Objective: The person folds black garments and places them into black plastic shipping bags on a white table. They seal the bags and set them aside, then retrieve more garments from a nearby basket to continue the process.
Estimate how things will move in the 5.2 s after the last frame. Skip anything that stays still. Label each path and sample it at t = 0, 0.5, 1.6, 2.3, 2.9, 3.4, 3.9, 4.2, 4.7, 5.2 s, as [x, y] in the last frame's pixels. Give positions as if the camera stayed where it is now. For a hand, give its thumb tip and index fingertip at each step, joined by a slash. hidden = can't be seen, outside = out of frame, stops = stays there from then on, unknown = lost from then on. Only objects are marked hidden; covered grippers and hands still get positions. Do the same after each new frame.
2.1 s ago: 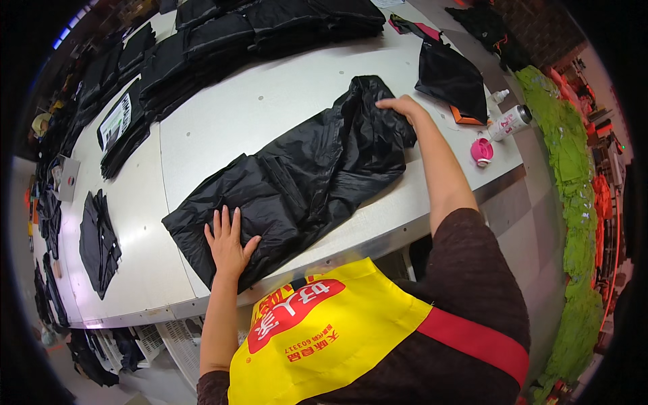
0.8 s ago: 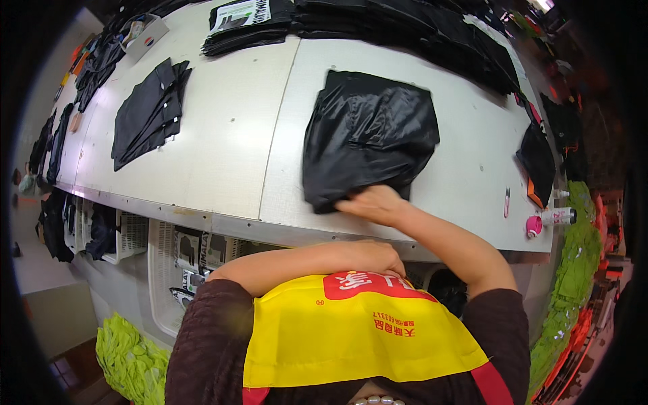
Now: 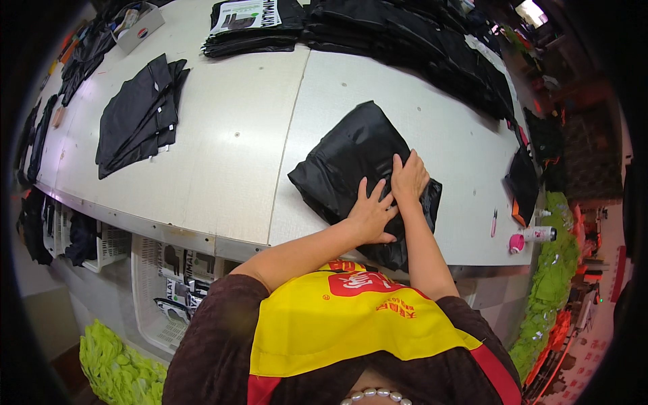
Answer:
shiny black garment: [364, 172] [361, 182] [379, 185] [433, 208] [444, 198] [434, 213] [397, 225] [396, 225] [394, 229] [384, 219]
black packaging bag: [134, 113] [134, 113] [134, 113] [128, 114] [318, 172] [345, 172] [349, 161] [350, 156] [357, 152] [380, 149]
left hand: [393, 239]/[399, 204] [386, 240]/[394, 210] [378, 221]/[377, 204] [171, 89]/[160, 84] [348, 242]/[351, 233] [348, 198]/[342, 194] [347, 199]/[343, 192] [330, 206]/[334, 195] [337, 220]/[333, 208] [349, 182]/[346, 178]
right hand: [396, 157]/[414, 151] [383, 179]/[400, 168] [371, 215]/[395, 192] [435, 216]/[441, 196] [447, 202]/[444, 189] [438, 227]/[436, 197] [406, 235]/[414, 203] [404, 231]/[417, 207] [398, 232]/[409, 206] [387, 215]/[403, 198]

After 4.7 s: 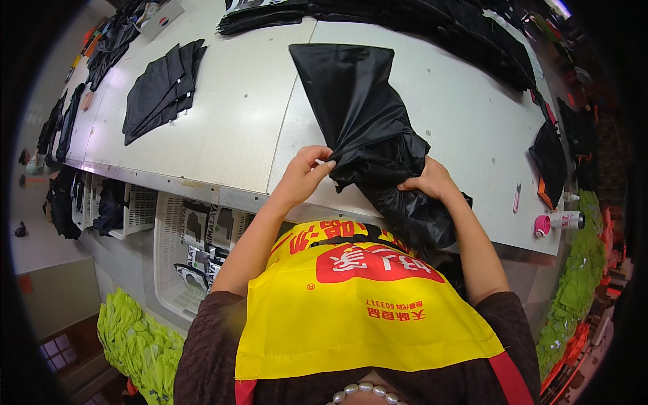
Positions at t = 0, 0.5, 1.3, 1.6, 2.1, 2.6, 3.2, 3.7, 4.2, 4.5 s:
shiny black garment: [400, 187] [391, 177] [388, 177] [398, 173] [402, 182] [388, 169] [354, 120] [339, 107] [343, 123] [340, 134]
black packaging bag: [346, 96] [362, 89] [377, 85] [389, 91] [385, 93] [379, 103] [364, 93] [352, 89] [345, 91] [339, 89]
left hand: [332, 167]/[330, 156] [344, 129]/[340, 125] [336, 163]/[333, 137] [357, 168]/[352, 164] [358, 177]/[353, 174] [356, 196]/[351, 194] [361, 160]/[356, 165] [351, 150]/[351, 137] [366, 166]/[363, 166] [359, 158]/[362, 157]
right hand: [402, 188]/[417, 165] [392, 171]/[412, 157] [390, 162]/[400, 153] [401, 151]/[403, 145] [401, 141]/[394, 136] [387, 119]/[390, 115] [370, 156]/[358, 112] [344, 130]/[331, 109] [355, 141]/[336, 118] [351, 155]/[340, 127]

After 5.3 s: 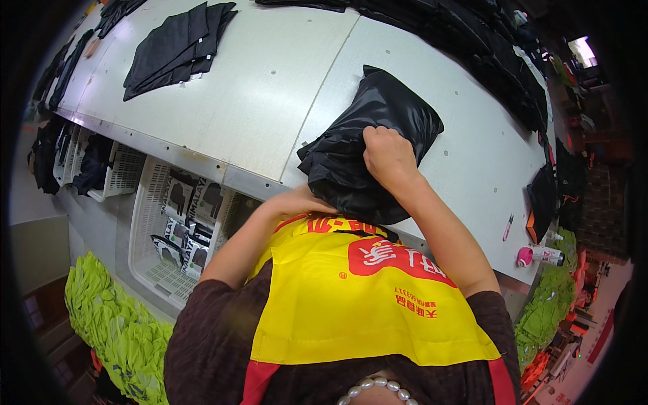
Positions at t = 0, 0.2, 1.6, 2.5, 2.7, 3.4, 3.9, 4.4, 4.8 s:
shiny black garment: [349, 180] [351, 183] [383, 202] [388, 145] [399, 153] [396, 131] [393, 134] [403, 145] [415, 148]
black packaging bag: [385, 127] [386, 124] [406, 147] [414, 125] [420, 130] [428, 123] [425, 126] [433, 128] [434, 131]
left hand: [335, 208]/[336, 186] [320, 173]/[314, 146] [348, 174]/[339, 165] [389, 175]/[389, 173] [391, 187]/[393, 186] [421, 187]/[417, 199] [404, 180]/[404, 186] [402, 184]/[397, 194] [380, 160]/[376, 167]
right hand: [370, 143]/[373, 140] [366, 135]/[369, 136] [413, 189]/[420, 187] [389, 172]/[404, 138] [410, 183]/[425, 147] [408, 165]/[412, 132] [404, 159]/[407, 129] [418, 167]/[411, 143] [397, 170]/[418, 136]

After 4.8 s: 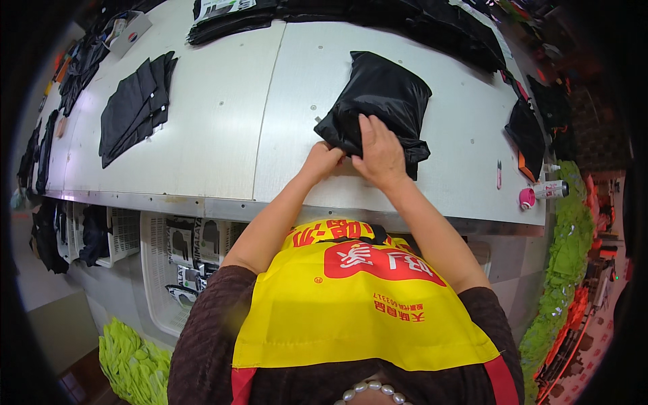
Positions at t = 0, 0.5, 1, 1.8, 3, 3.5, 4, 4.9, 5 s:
shiny black garment: [364, 127] [371, 136] [385, 139] [392, 145] [393, 131] [406, 113] [383, 132] [363, 125] [359, 122]
black packaging bag: [382, 104] [380, 103] [380, 96] [384, 95] [379, 83] [364, 84] [358, 86] [367, 90] [363, 89]
left hand: [342, 151]/[341, 158] [342, 159]/[338, 168] [362, 122]/[368, 109] [390, 110]/[395, 101] [383, 111]/[389, 102] [386, 119]/[391, 110] [342, 129]/[349, 99] [323, 109]/[338, 95] [323, 108]/[335, 94]
right hand: [357, 154]/[362, 114] [354, 149]/[348, 137] [377, 137]/[377, 137] [370, 115]/[371, 111] [364, 77]/[371, 65] [359, 87]/[366, 70] [334, 75]/[344, 57] [368, 151]/[359, 123] [367, 152]/[354, 120]

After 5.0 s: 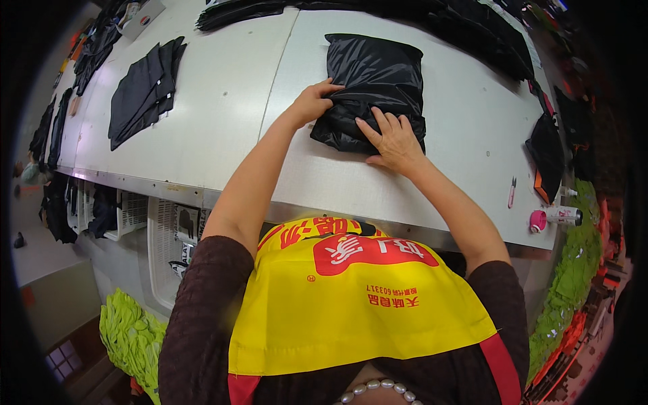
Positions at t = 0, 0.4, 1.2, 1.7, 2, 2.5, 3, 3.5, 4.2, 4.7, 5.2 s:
shiny black garment: [364, 124] [352, 117] [359, 103] [364, 108] [362, 105] [354, 103] [365, 117] [382, 123] [374, 126] [365, 121] [374, 125]
black packaging bag: [373, 87] [376, 90] [379, 87] [378, 87] [374, 89] [370, 88] [377, 90] [384, 93] [381, 96] stops
left hand: [329, 104]/[343, 90] [338, 142]/[342, 139] [354, 142]/[351, 153] [353, 145]/[352, 157] [349, 146]/[344, 160] [348, 129]/[351, 125] [350, 147]/[349, 148] [356, 144]/[357, 142] [349, 150]/[348, 148] [388, 158]/[386, 156] [391, 162]/[391, 158]
right hand: [371, 155]/[359, 121] [371, 127]/[363, 94] [366, 109]/[362, 95] [370, 141]/[361, 103] [376, 121]/[369, 98] [378, 121]/[365, 100] [368, 119]/[347, 92] [368, 133]/[354, 125] [410, 148]/[388, 122] [404, 141]/[378, 114] [413, 151]/[411, 140]

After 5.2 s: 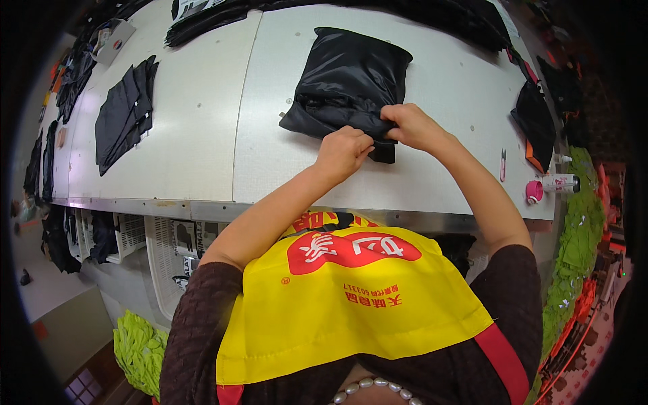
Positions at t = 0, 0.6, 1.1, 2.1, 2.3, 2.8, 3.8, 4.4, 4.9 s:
black packaging bag: [350, 87] [339, 93] [343, 92] [341, 82] [344, 93] [346, 98] stops
left hand: [369, 149]/[368, 144] [356, 143]/[347, 141] [318, 139]/[307, 134] [336, 124]/[331, 118] [339, 130]/[335, 124] [347, 136]/[343, 133] stops
right hand: [391, 134]/[387, 123] [375, 137]/[372, 130] [381, 125]/[378, 119] [348, 104]/[349, 105] [351, 124]/[353, 124] [385, 124]/[396, 92] [398, 126]/[401, 110] [409, 134]/[408, 139] [375, 134]/[384, 137]

